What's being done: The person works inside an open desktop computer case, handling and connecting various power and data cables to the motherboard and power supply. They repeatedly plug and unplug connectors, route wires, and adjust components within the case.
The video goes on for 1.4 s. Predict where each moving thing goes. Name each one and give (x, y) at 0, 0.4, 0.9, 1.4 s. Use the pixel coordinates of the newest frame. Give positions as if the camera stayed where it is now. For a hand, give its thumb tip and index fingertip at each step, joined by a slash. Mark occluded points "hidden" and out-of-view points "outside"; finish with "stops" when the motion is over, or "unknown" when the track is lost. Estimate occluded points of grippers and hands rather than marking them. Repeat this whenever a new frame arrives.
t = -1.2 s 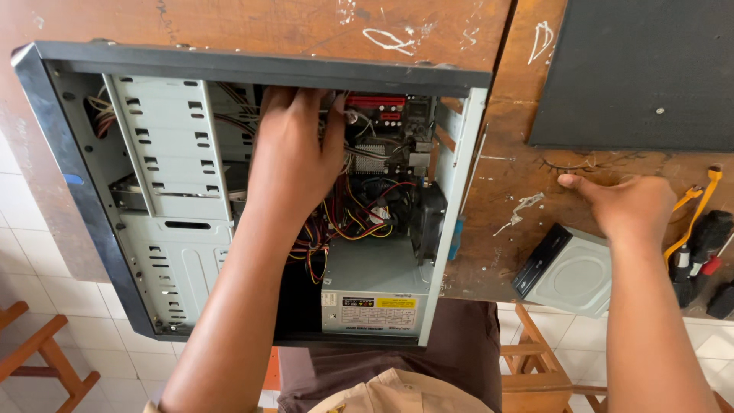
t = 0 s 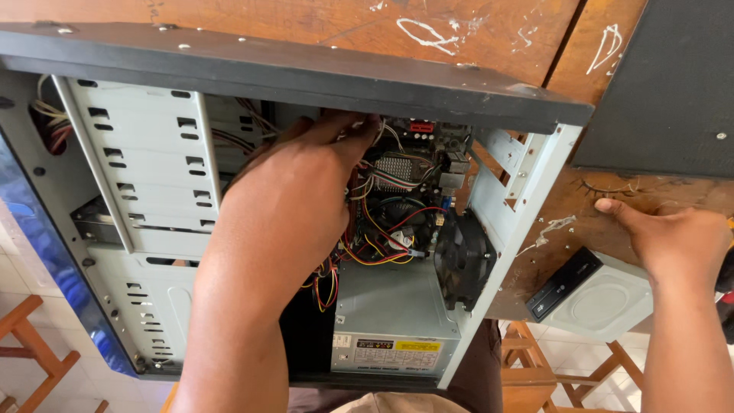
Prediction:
thin multicolored wire cable with connector: (369, 126) (360, 144) (356, 139) (356, 121)
left hand: (327, 196)/(377, 124) (321, 206)/(356, 187) (336, 175)/(341, 178) (348, 135)/(349, 167)

